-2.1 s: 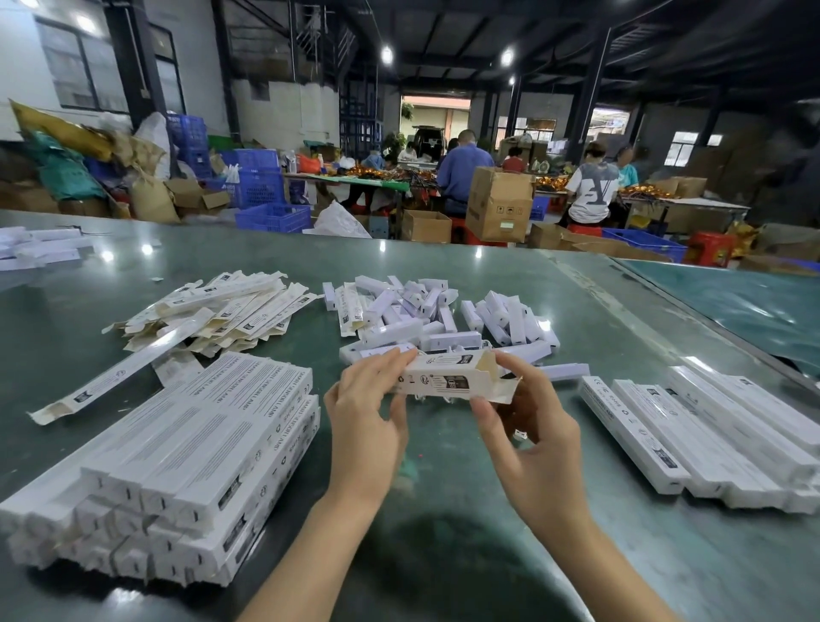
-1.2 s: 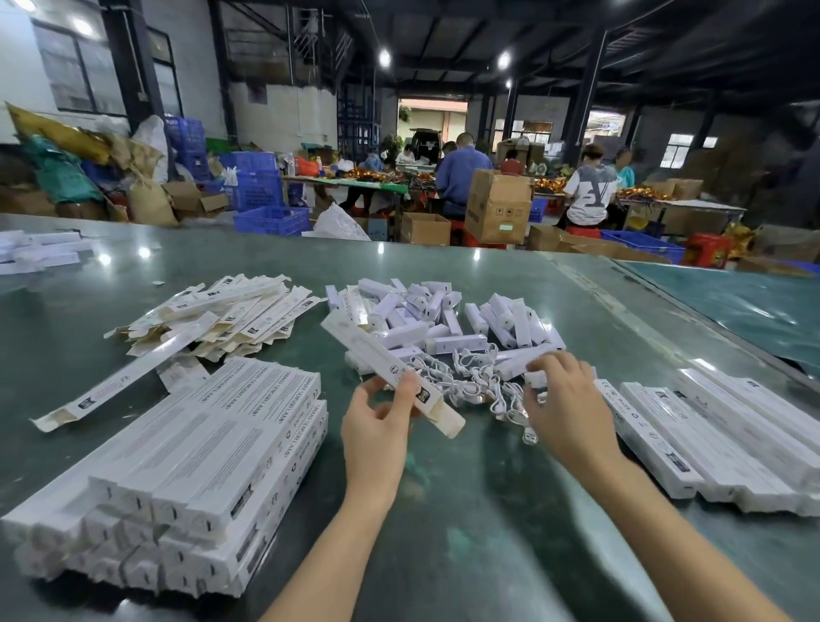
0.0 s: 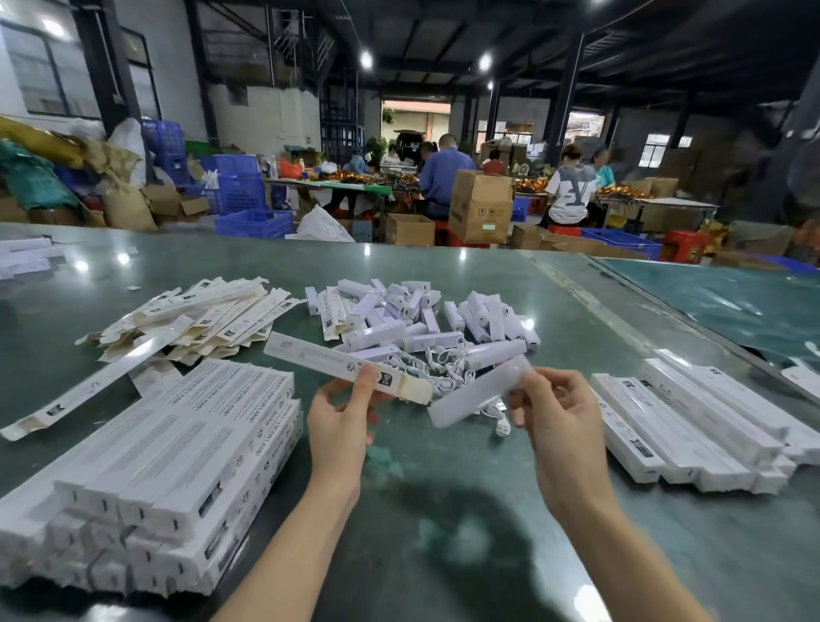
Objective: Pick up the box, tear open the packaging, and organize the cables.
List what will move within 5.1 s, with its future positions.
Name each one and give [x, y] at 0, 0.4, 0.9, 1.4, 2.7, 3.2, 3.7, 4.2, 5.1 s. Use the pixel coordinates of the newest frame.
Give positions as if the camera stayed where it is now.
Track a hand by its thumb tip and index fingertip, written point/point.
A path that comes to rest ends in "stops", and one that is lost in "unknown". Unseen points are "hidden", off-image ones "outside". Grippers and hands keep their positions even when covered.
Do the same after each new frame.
long white printed box: [346, 367] [350, 363] [352, 370] [344, 374] [381, 379] [384, 380] [374, 376] [375, 371] [369, 363]
white lamp bar: [479, 391] [472, 386] [470, 385] [450, 385] hidden hidden hidden hidden hidden
coiled white cable: hidden hidden hidden hidden [508, 388] [508, 388] [491, 388] [467, 392] [437, 397]
small bundled white USB cable: [502, 423] [502, 423] [502, 423] [502, 423] [502, 423] [497, 423] [483, 434] stops
left hand: [369, 364]/[359, 373] [380, 366]/[363, 375] [389, 372]/[382, 378] [377, 369]/[384, 380] [397, 373]/[409, 381] [391, 373]/[399, 389] [380, 366]/[393, 382] [371, 364]/[394, 377] [355, 361]/[389, 367]
right hand: [519, 370]/[528, 374] [512, 369]/[509, 366] [518, 372]/[515, 381] [499, 377]/[500, 390] [526, 389]/[523, 378] [503, 422]/[499, 418] [496, 385]/[497, 394] [470, 389]/[470, 381] [435, 403]/[440, 403]

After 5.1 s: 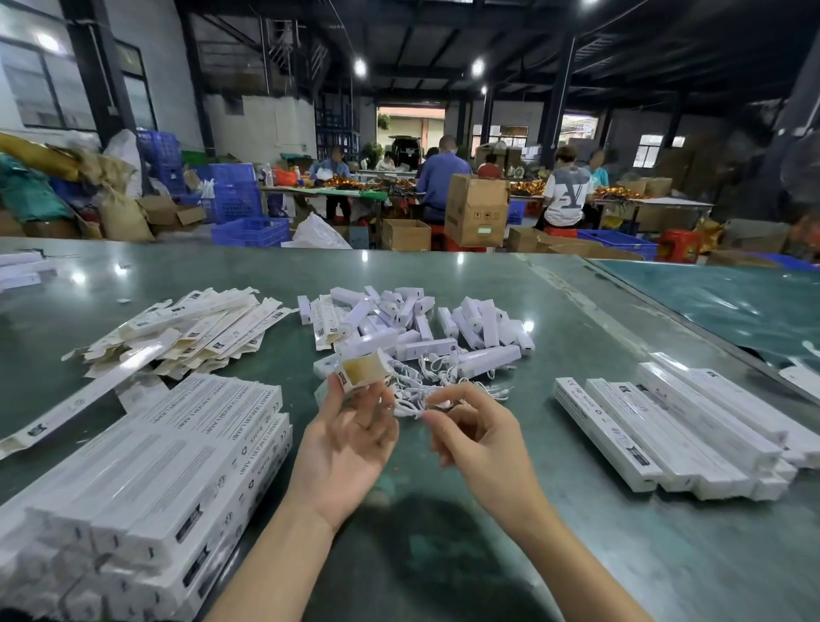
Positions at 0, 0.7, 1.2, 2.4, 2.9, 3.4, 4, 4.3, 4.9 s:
long white printed box: [356, 375] [359, 374] [343, 383] [372, 398] [371, 399] [367, 403] [367, 404] [362, 404] [354, 404]
coiled white cable: [425, 409] [432, 397] [435, 396] hidden hidden hidden hidden hidden hidden
left hand: [342, 373]/[378, 379] [345, 374]/[379, 379] [372, 384]/[375, 373] [409, 414]/[403, 392] [411, 409]/[410, 385] [400, 407]/[403, 395] [403, 411]/[403, 390] [397, 407]/[397, 385] [387, 397]/[395, 394]
right hand: [424, 415]/[429, 414] [455, 397]/[454, 402] [457, 407]/[457, 411] [442, 420]/[462, 429] [441, 414]/[456, 419] [437, 424]/[444, 423] [443, 420]/[446, 425] [436, 415]/[424, 409] [440, 425]/[435, 401]

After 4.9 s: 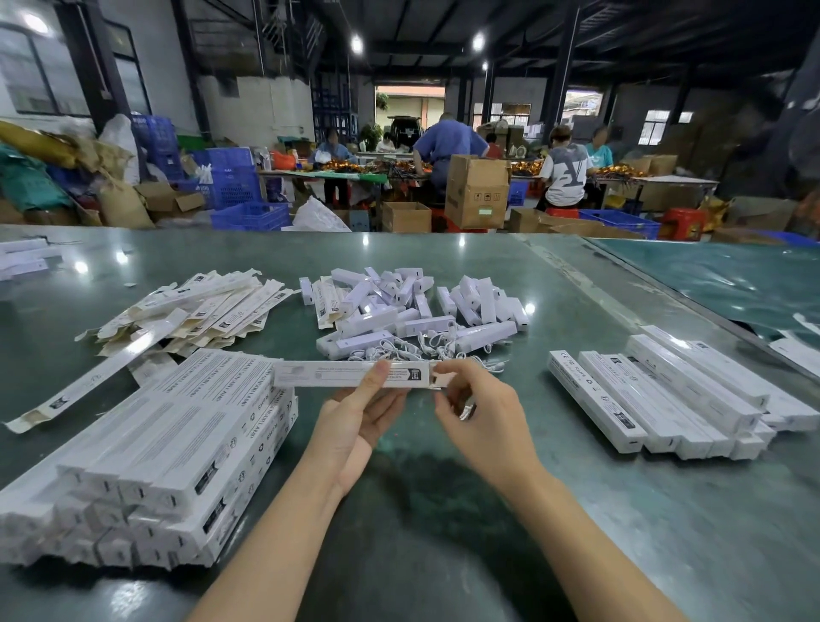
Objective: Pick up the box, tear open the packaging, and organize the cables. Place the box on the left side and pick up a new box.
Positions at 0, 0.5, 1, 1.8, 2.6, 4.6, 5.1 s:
long white printed box: [355, 375] [359, 375] [368, 378] [366, 386] [374, 390] [225, 431] [225, 431]
left hand: [386, 367]/[394, 365] [389, 369]/[401, 368] [390, 368]/[411, 375] [395, 379]/[414, 376] [400, 388]/[420, 390] unknown
right hand: [436, 393]/[432, 370] [438, 386]/[440, 382] [424, 383]/[436, 389] [432, 388]/[426, 375] [438, 409]/[430, 394] [204, 400]/[270, 412] [308, 335]/[324, 339]

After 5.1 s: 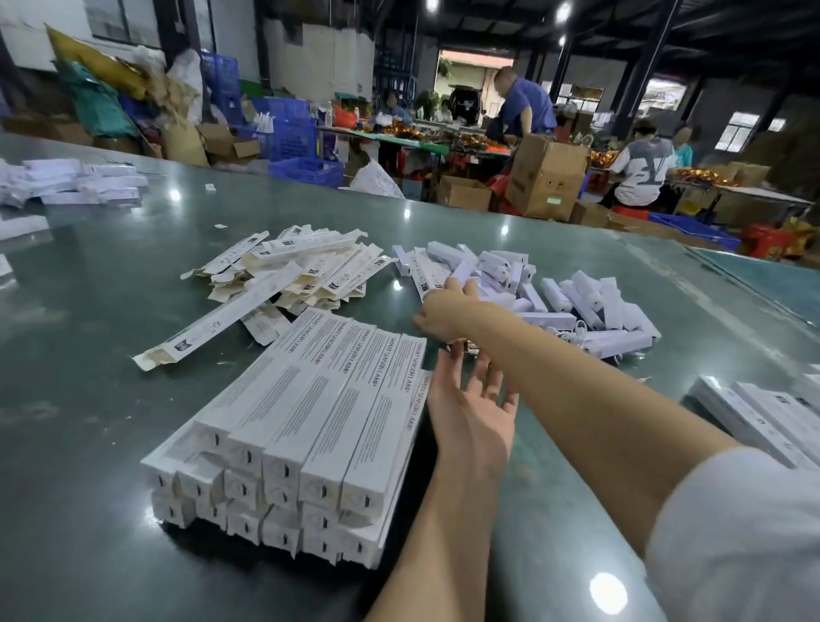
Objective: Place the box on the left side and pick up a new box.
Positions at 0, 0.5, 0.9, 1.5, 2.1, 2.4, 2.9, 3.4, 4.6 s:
long white printed box: [427, 272] [427, 272] [426, 273] [462, 326] [591, 336] [566, 388] [579, 353] [562, 360] [519, 349]
left hand: [452, 345]/[470, 336] [458, 344]/[475, 335] [462, 346]/[479, 335] [454, 345]/[486, 342] [508, 383]/[539, 337] [511, 403]/[567, 360] [575, 363]/[522, 318] [556, 360]/[561, 362] [544, 368]/[557, 366]
right hand: [424, 313]/[433, 318] [418, 308]/[443, 316] [404, 314]/[438, 315] [493, 363]/[476, 358] [591, 381]/[668, 304] [620, 403]/[609, 365] [607, 397]/[621, 390] [586, 415]/[608, 398] [596, 404]/[612, 406]

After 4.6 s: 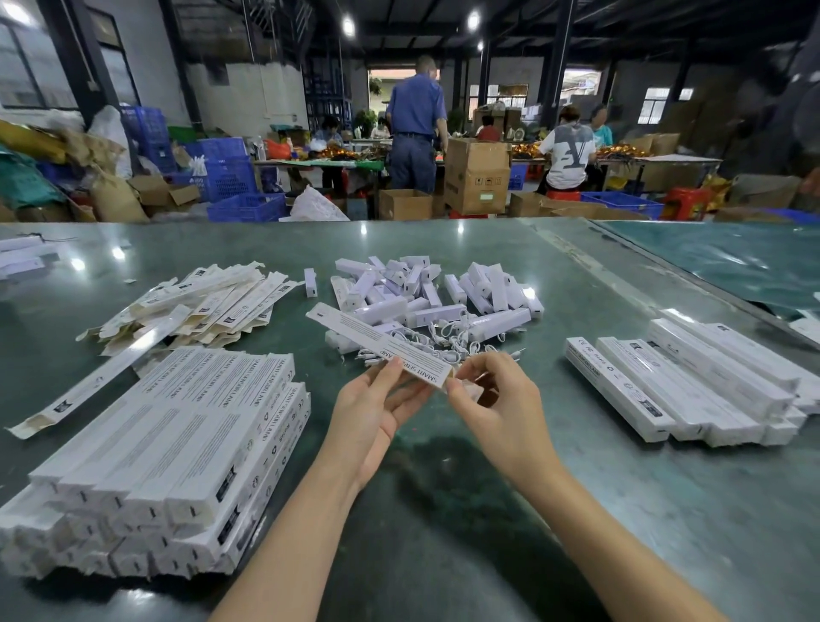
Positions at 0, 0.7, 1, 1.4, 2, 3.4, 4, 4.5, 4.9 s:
long white printed box: [382, 346] [376, 345] [378, 344] [384, 344] [391, 319] [361, 357] [350, 357] [354, 356] [357, 354]
white lamp bar: [500, 323] [500, 323] [500, 323] [500, 323] [500, 323] [491, 325] [460, 382] [467, 384] [471, 384]
left hand: [401, 359]/[417, 355] [394, 359]/[409, 353] [394, 359]/[409, 350] [400, 361]/[415, 354] [412, 364]/[409, 344] [365, 355]/[386, 362] [358, 354]/[355, 360] [359, 353]/[357, 353] [368, 350]/[367, 351]
right hand: [446, 381]/[456, 381] [447, 376]/[445, 373] [447, 376]/[447, 362] [445, 387]/[440, 368] [443, 392]/[449, 355] [513, 325]/[499, 307] [471, 391]/[456, 366] [473, 390]/[458, 367] [468, 391]/[478, 372]

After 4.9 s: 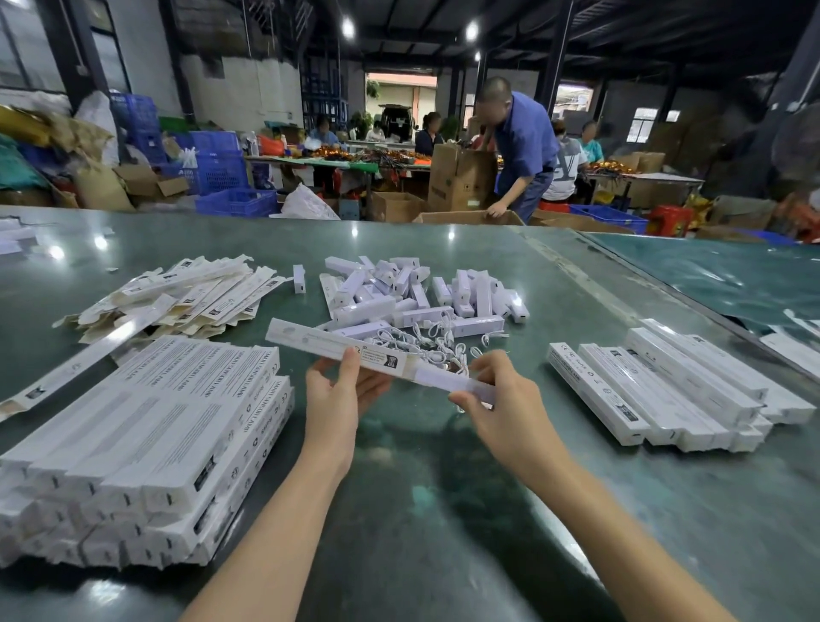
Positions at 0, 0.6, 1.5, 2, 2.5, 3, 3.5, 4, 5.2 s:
long white printed box: [342, 350] [360, 352] [357, 345] [352, 336] [350, 340] [349, 346] [358, 349] [369, 351] [384, 357]
white lamp bar: [454, 383] [439, 362] hidden hidden hidden hidden hidden hidden hidden
coiled white cable: [478, 354] [478, 354] [478, 354] [466, 376] [456, 367] [449, 357] [414, 355] [420, 357] hidden
left hand: [353, 347]/[353, 348] [378, 350]/[387, 343] [351, 340]/[374, 340] [347, 338]/[365, 345] [340, 338]/[363, 344] [346, 341]/[363, 347] [365, 346]/[385, 347] [377, 348]/[401, 349] [387, 351]/[409, 350]
right hand: [451, 390]/[461, 372] [450, 376]/[443, 366] [479, 379]/[475, 387] [463, 371]/[472, 362] [458, 355]/[477, 358] [468, 347]/[473, 348] [436, 364]/[432, 360] [443, 361]/[442, 364] [448, 375]/[450, 351]

